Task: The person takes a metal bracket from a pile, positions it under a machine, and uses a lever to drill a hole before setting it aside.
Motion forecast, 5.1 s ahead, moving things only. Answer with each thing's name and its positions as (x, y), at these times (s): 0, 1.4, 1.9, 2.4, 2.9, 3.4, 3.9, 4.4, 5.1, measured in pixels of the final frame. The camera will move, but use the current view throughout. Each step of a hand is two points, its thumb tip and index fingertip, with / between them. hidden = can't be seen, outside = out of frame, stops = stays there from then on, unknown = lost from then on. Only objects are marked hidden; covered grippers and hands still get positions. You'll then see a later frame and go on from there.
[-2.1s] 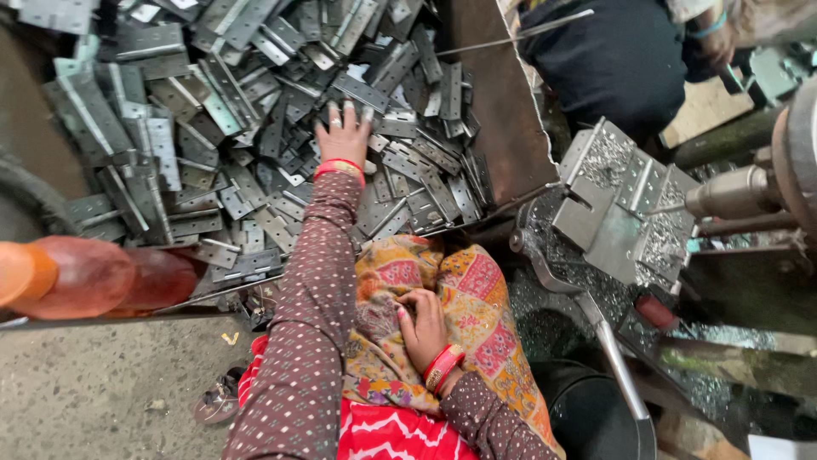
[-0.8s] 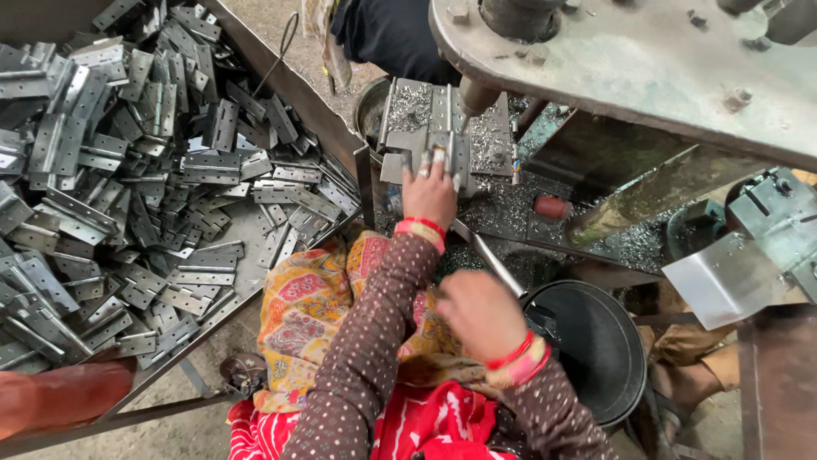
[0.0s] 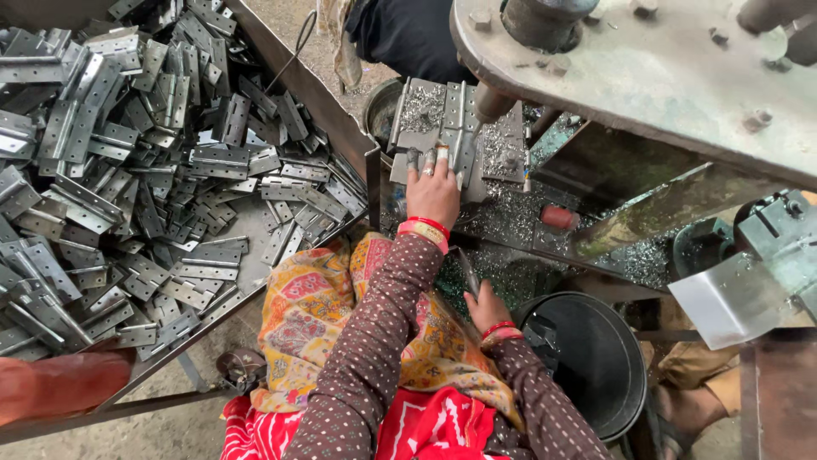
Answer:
steel hinge bracket: (453, 151) (456, 129) (452, 133) (462, 188) (444, 169) (455, 155) (455, 147) (455, 144) (458, 126)
left hand: (450, 181)/(447, 174) (452, 157)/(452, 157) (455, 164)/(451, 164) (471, 200)/(469, 193) (455, 201)/(440, 179) (451, 175)/(448, 169) (451, 173)/(449, 167) stops

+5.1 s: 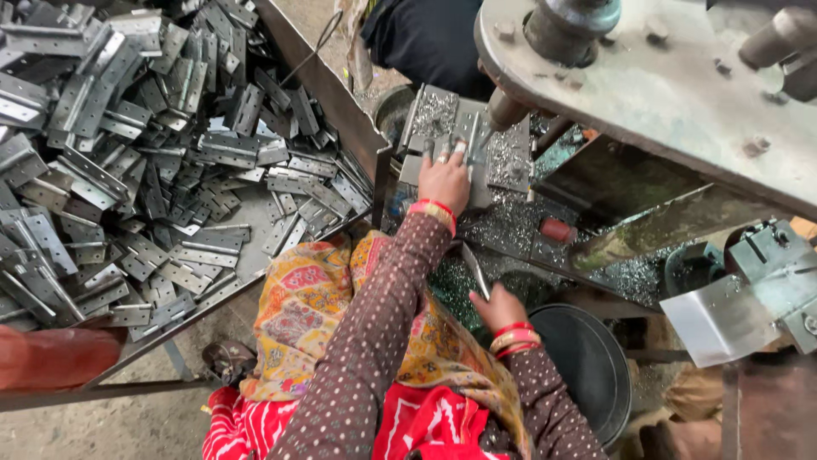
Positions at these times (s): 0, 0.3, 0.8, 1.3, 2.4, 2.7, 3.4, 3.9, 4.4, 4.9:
steel hinge bracket: (470, 134) (470, 128) (470, 126) (470, 126) (470, 126) (472, 122) (474, 119) (476, 119) (477, 107) hidden
steel hinge bracket: hidden hidden (208, 159) (221, 155) (471, 185) (469, 169) (469, 164) (470, 163) (470, 152) (475, 142)
left hand: (462, 174)/(460, 174) (469, 164)/(469, 167) (312, 202)/(314, 194) (252, 183)/(241, 146) (481, 214)/(465, 194) (468, 193)/(462, 186) (463, 187)/(459, 181) (462, 186)/(460, 178) (464, 181)/(461, 178) (465, 169)/(462, 167)

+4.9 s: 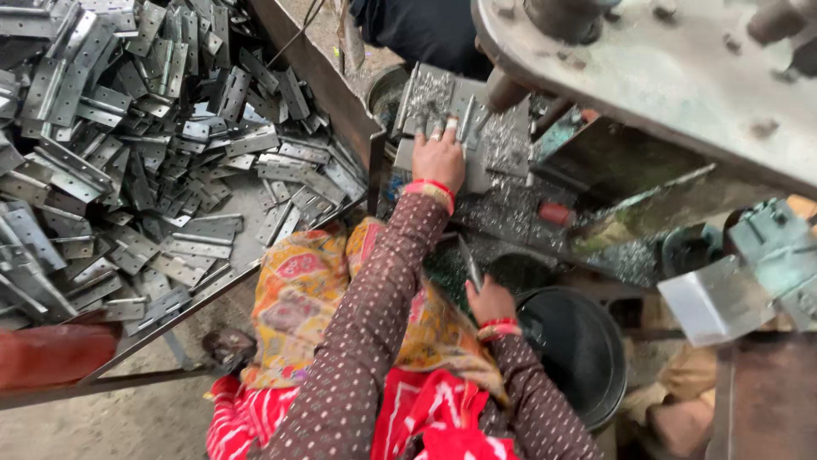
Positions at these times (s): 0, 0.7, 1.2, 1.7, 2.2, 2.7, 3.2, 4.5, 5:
steel hinge bracket: (463, 120) (461, 118) (462, 113) (455, 141) (470, 155) (437, 153) (454, 147) (461, 132) (462, 122)
left hand: (454, 150)/(451, 148) (454, 156)/(450, 155) (459, 148)/(455, 150) (458, 181)/(457, 176) (486, 167)/(482, 160) (459, 176)/(437, 163) (456, 170)/(452, 159) (455, 160)/(452, 154) (459, 158)/(455, 160)

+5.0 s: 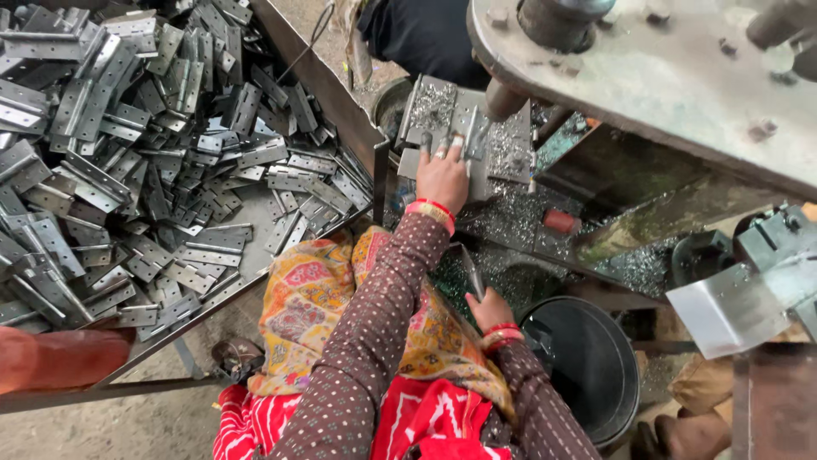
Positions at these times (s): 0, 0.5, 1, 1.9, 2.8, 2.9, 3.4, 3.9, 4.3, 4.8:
metal lever handle: (470, 268) (474, 272) (479, 251) (477, 248) (475, 256) stops
steel hinge bracket: (468, 133) (467, 121) (472, 117) (472, 117) (472, 117) (472, 117) (470, 110) (470, 102) stops
steel hinge bracket: hidden hidden (252, 157) (264, 149) (432, 156) (462, 161) (465, 151) (466, 145) stops
left hand: (464, 168)/(461, 170) (463, 166)/(464, 167) (293, 171)/(279, 152) (277, 159)/(276, 155) (430, 172)/(426, 142) (462, 185)/(450, 158) (459, 178)/(457, 165) stops

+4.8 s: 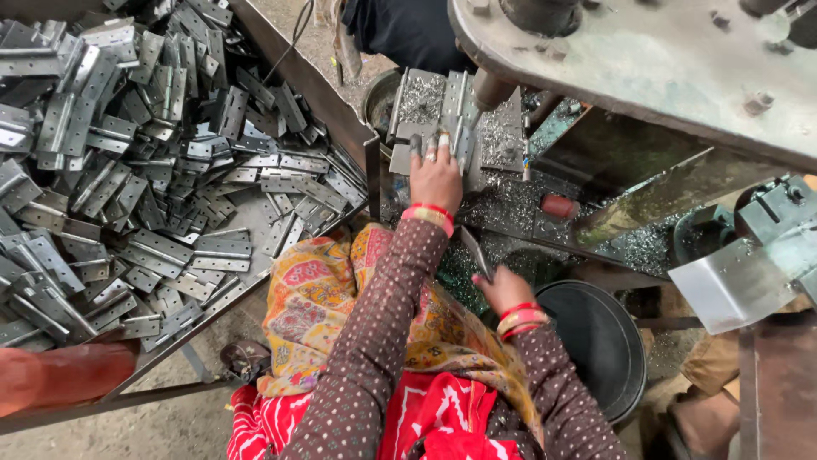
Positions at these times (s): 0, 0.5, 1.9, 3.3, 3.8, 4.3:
steel hinge bracket: (456, 138) (456, 126) (460, 118) (456, 144) (457, 147) (457, 132)

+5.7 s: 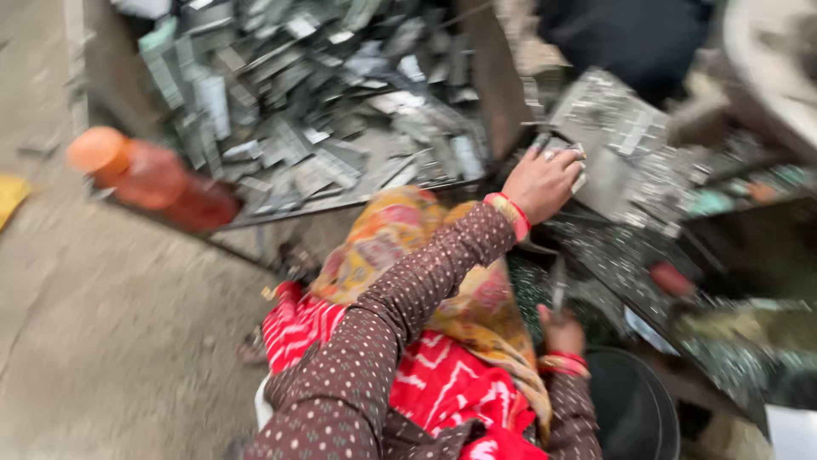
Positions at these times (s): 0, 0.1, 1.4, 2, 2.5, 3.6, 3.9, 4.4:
metal lever handle: (558, 279) (567, 273) (578, 272) (567, 287) (564, 283) (561, 279) (543, 289) (548, 289)
steel hinge bracket: (633, 133) (633, 133) (633, 133) (633, 133) (633, 133) (645, 136) (644, 132) (653, 121)
steel hinge bracket: hidden hidden (340, 181) (458, 144) (587, 181) (615, 175) (615, 172) (624, 161)
left hand: (564, 183)/(570, 169) (522, 175)/(523, 160) (344, 187)/(350, 179) (458, 161)/(467, 146) (596, 219)/(583, 172) (597, 198)/(595, 190) (597, 195)/(595, 187) (605, 186)/(603, 179)
right hand: (539, 301)/(555, 315) (547, 301)/(566, 314) (563, 304)/(577, 326) (550, 316)/(563, 327) (547, 313)/(563, 325) (549, 309)/(568, 324) (532, 312)/(544, 320) (533, 312)/(541, 326)

